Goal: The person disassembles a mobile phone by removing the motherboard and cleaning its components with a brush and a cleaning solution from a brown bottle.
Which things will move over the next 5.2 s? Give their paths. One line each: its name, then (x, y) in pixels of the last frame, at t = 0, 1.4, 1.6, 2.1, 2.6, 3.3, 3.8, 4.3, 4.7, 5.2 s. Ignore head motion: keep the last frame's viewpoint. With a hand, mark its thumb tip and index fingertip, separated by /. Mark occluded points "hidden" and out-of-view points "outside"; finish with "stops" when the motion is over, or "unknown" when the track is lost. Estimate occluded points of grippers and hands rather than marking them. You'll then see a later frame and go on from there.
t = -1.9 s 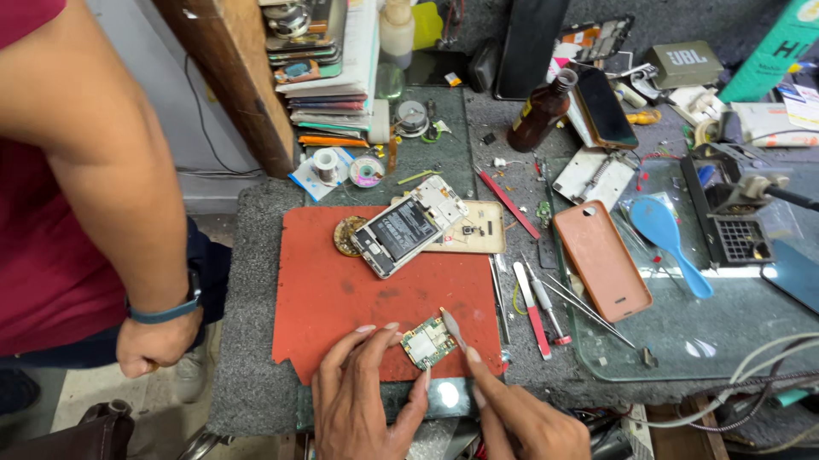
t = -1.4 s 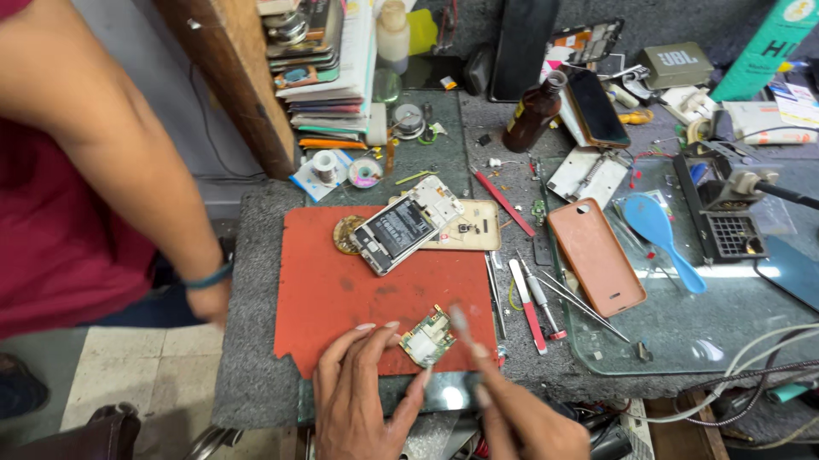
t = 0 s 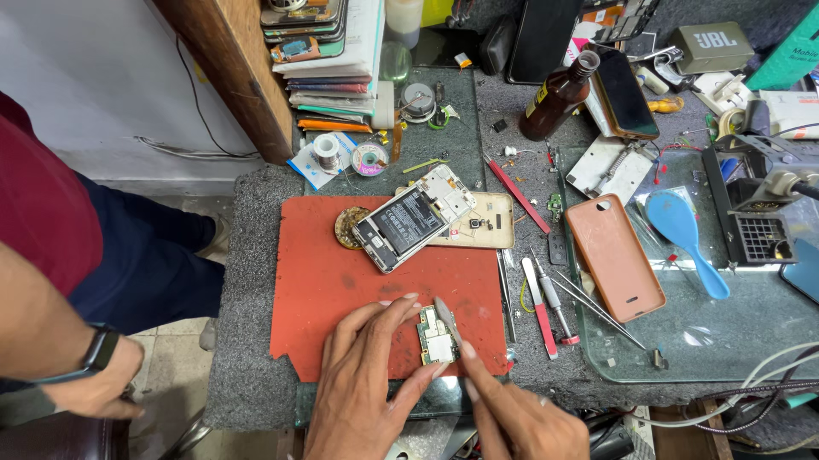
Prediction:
small green phone motherboard: (435, 337) (439, 340) (434, 339) (440, 339) (436, 338) (447, 344) (448, 347) (420, 338) stops
clear gray toothbrush: (461, 342) (471, 366) (455, 341) (463, 376) (455, 344) (474, 345) (475, 366) (469, 378) (443, 346) (451, 369)
left hand: (437, 370)/(406, 298) (439, 373)/(407, 296) (435, 374)/(404, 295) (437, 375)/(410, 292) (427, 371)/(402, 292) (439, 372)/(421, 296) (445, 375)/(423, 297) (426, 372)/(389, 300) (415, 369)/(387, 309) (420, 367)/(389, 309)
right hand: (481, 395)/(474, 350) (490, 409)/(474, 357) (481, 400)/(467, 347) (491, 417)/(465, 367) (486, 403)/(472, 355) (494, 409)/(484, 359) (496, 421)/(494, 373) (489, 427)/(483, 376) (470, 409)/(459, 359) (473, 422)/(458, 370)

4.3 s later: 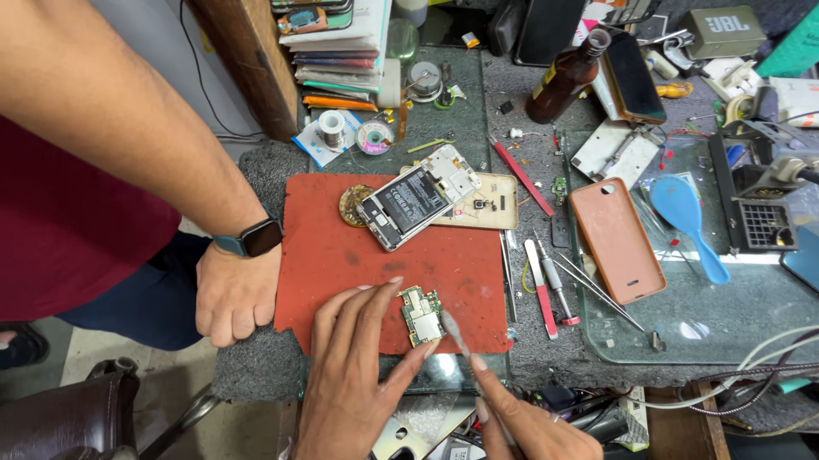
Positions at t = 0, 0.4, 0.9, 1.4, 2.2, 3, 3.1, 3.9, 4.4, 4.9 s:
small green phone motherboard: (421, 316) (415, 313) (417, 315) (419, 314) (431, 299) (432, 308) (430, 308) (422, 318) stops
clear gray toothbrush: (468, 356) (443, 325) (451, 347) (455, 355) (590, 349) (609, 340) (606, 338) (452, 333) (463, 360) (472, 374)
left hand: (427, 349)/(391, 279) (416, 347)/(389, 287) (421, 344)/(391, 288) (422, 347)/(395, 286) (487, 358)/(486, 334) (427, 314)/(423, 303) (415, 323)/(405, 290) (420, 350)/(400, 294) stops
right hand: (487, 403)/(482, 354) (469, 386)/(460, 337) (472, 398)/(458, 348) (474, 402)/(461, 351) (587, 395)/(610, 351) (616, 377)/(633, 346) (608, 376)/(626, 345) (479, 391)/(467, 341) (484, 403)/(472, 356) (498, 418)/(481, 371)

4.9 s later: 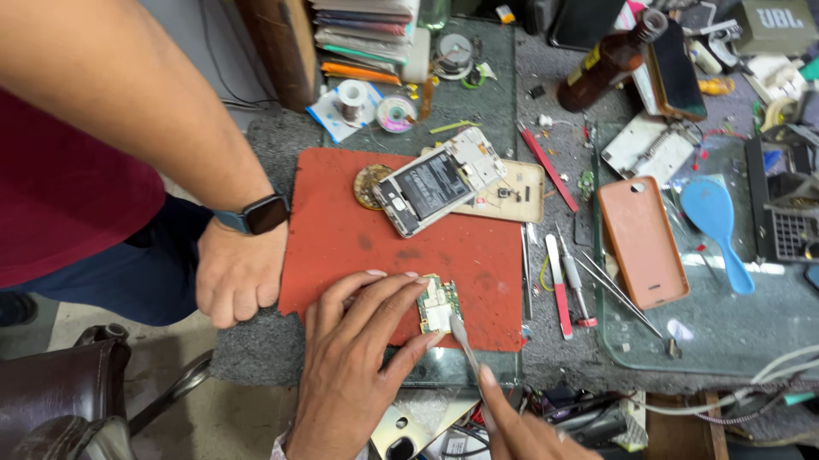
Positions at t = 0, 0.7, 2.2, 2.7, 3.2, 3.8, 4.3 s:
clear gray toothbrush: (475, 364) (474, 364) (462, 338) (449, 342) (439, 312) (449, 347) (428, 312)
left hand: (431, 342)/(416, 278) (429, 344)/(417, 283) (426, 340)/(406, 276) (418, 348)/(404, 270) (417, 347)/(396, 263) (420, 348)/(394, 258) (415, 347)/(387, 256)
right hand: (499, 410)/(485, 362) (489, 403)/(484, 357) (482, 391)/(471, 337) (474, 399)/(458, 340) (468, 381)/(457, 329) (466, 391)/(456, 336) (455, 377)/(444, 322)

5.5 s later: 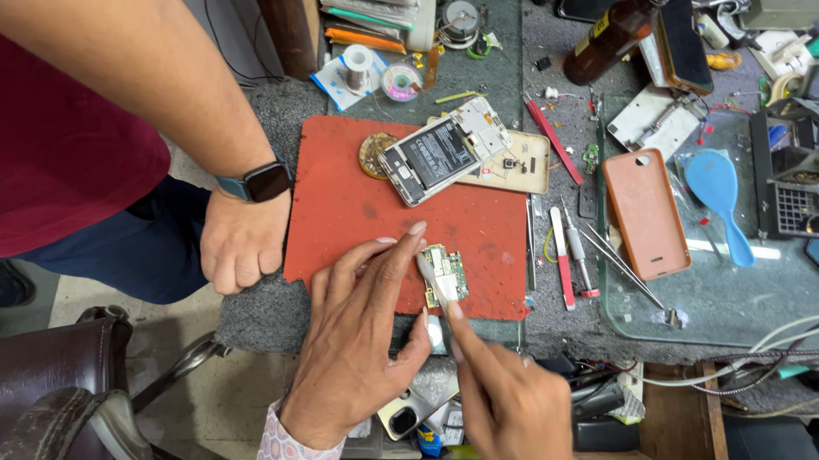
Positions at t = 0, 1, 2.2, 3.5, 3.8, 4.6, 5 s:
clear gray toothbrush: (443, 299) (456, 351) (445, 304) (437, 277) (441, 290) (436, 297) (438, 298)
left hand: (422, 330)/(410, 227) (422, 330)/(408, 230) (419, 319)/(396, 221) (428, 312)/(388, 218) (429, 315)/(395, 223) (428, 332)/(402, 224) (428, 332)/(405, 226)
right hand: (469, 365)/(462, 313) (479, 390)/(466, 345) (461, 357)/(452, 297) (457, 341)/(449, 287) (463, 351)/(454, 295) (462, 362)/(453, 306) (463, 361)/(456, 307)

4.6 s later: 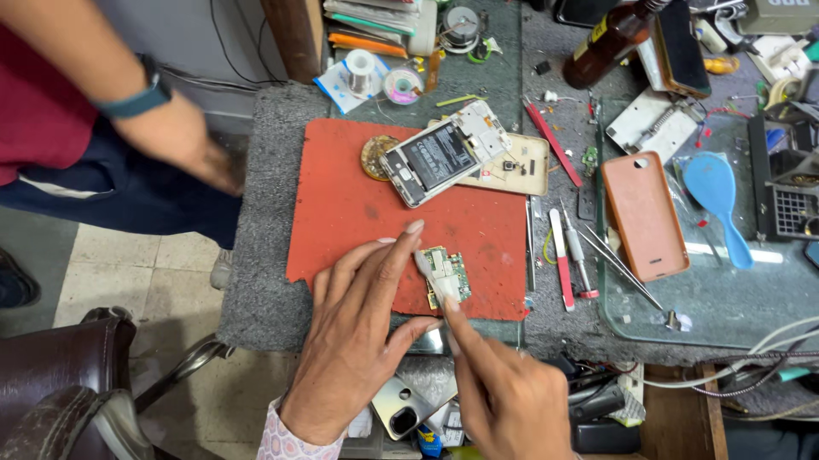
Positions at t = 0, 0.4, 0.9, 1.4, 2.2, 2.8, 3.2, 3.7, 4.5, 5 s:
small green phone motherboard: (447, 276) (448, 277) (455, 279) (449, 283) (444, 284) (463, 317) (464, 319) (459, 269) stops
clear gray toothbrush: (442, 296) (443, 298) (451, 292) (462, 294) (536, 357) (527, 358) (520, 350) (499, 332) (479, 341) (474, 306)
left hand: (433, 330)/(409, 224) (433, 331)/(412, 226) (446, 324)/(415, 224) (446, 319)/(410, 222) (451, 328)/(419, 239) (452, 344)/(479, 265) (461, 361)/(481, 268) (451, 305)/(434, 234) (442, 300)/(432, 250) (441, 306)/(434, 246)
right hand: (466, 362)/(458, 305) (467, 360)/(461, 306) (470, 354)/(465, 300) (477, 355)/(475, 302) (545, 399)/(556, 361) (538, 400)/(546, 362) (530, 391)/(537, 356) (511, 369)/(522, 327) (498, 379)/(494, 339) (490, 364)/(490, 314)

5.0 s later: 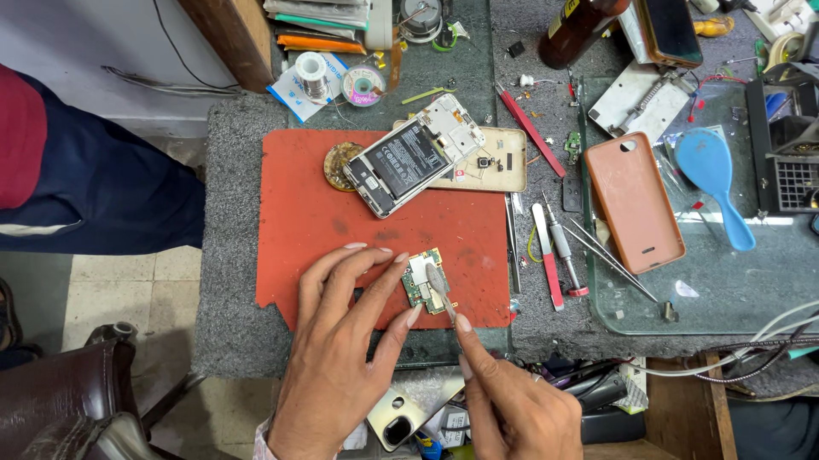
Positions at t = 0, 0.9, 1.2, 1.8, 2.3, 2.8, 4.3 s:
clear gray toothbrush: (452, 314) (469, 326) (466, 326) (461, 329) (458, 322) (456, 328) (453, 319)
right hand: (474, 372)/(467, 322) (493, 374)/(484, 328) (480, 367)/(480, 320) (474, 367)/(473, 319) (471, 365)/(469, 318) (471, 377)/(458, 329) (475, 379)/(465, 329)

